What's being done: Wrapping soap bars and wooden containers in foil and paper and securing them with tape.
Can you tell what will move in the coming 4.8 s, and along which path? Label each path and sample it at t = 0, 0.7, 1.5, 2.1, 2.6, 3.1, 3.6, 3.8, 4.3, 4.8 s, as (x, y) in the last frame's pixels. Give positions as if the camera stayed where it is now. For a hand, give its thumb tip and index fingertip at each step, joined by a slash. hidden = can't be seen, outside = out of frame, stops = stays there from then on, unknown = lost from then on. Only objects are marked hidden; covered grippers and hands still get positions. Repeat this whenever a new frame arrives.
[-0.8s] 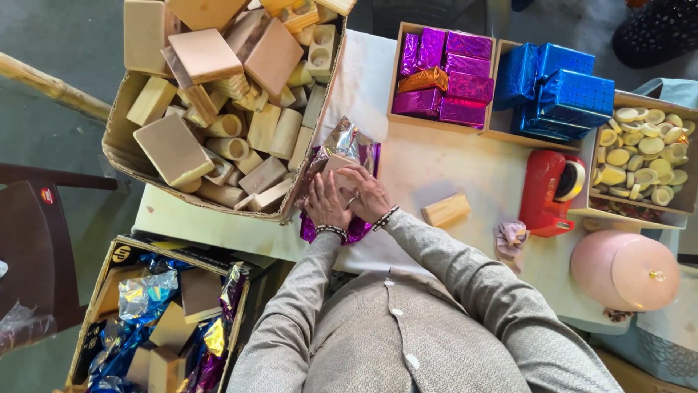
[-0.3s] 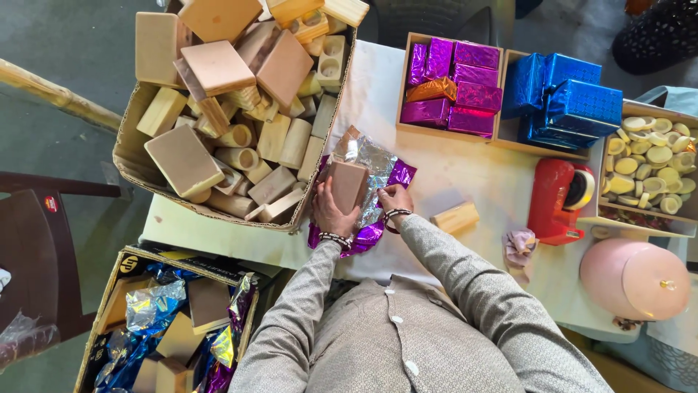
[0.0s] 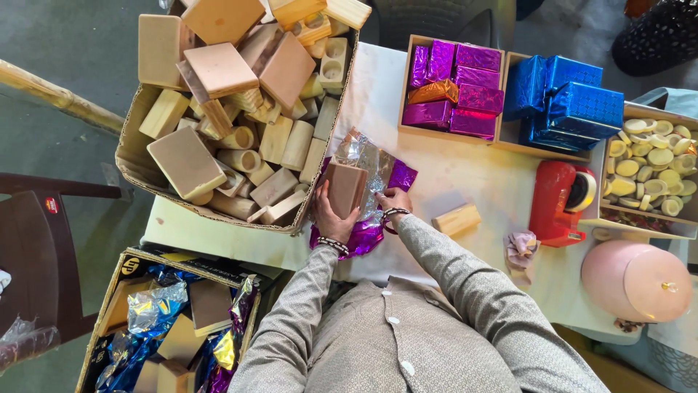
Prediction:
brown rectangular soap bar: (345, 188) (341, 188) (390, 236) (393, 236) (390, 251) (387, 251) (378, 196) (385, 196) (386, 207) (379, 204)
purple and silver foil sheet: (369, 175) (372, 181) (353, 187) (354, 185) (358, 187) (351, 191) (350, 178) (350, 178) (349, 178) (359, 162)
left hand: (358, 210)/(324, 180) (356, 210)/(323, 181) (386, 265)/(387, 226) (388, 263)/(393, 219) (381, 279)/(386, 234) (376, 280)/(382, 235) (390, 222)/(361, 184) (395, 221)/(368, 182) (403, 172)/(379, 158) (357, 158)/(349, 155)
right hand: (376, 193)/(386, 193) (392, 192)/(392, 194) (384, 190)/(387, 189) (376, 183)/(377, 185) (389, 189)/(390, 189) (384, 203)/(386, 199) (411, 175)/(388, 184) (394, 191)/(391, 184) (392, 199)/(393, 186) (391, 204)/(390, 187)

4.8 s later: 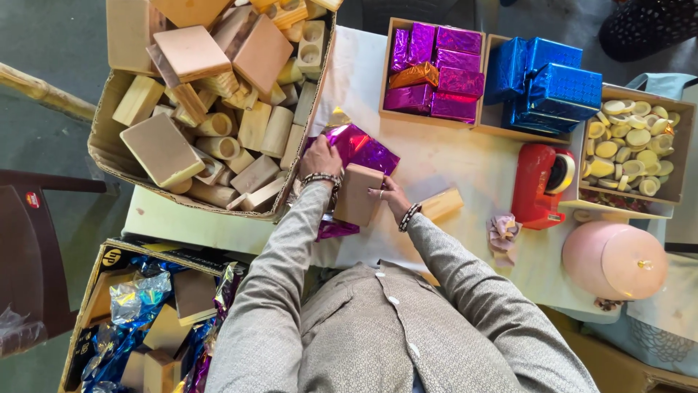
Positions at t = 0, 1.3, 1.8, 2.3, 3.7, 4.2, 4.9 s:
brown rectangular soap bar: (359, 194) (351, 183) (347, 187) (343, 185) (343, 182) (344, 184) (346, 188)
purple and silver foil sheet: (336, 153) (310, 178) (310, 172) (313, 167) (309, 178) (310, 181) (296, 189)
left hand: (335, 148)/(327, 145) (307, 195)/(298, 191) (313, 179)/(307, 173) (312, 166)/(308, 163) (313, 206)/(310, 198) (306, 194)/(305, 188) (263, 186)/(261, 179)
right hand: (371, 194)/(370, 177) (365, 170)/(363, 163) (355, 189)/(368, 165) (344, 207)/(339, 181) stops

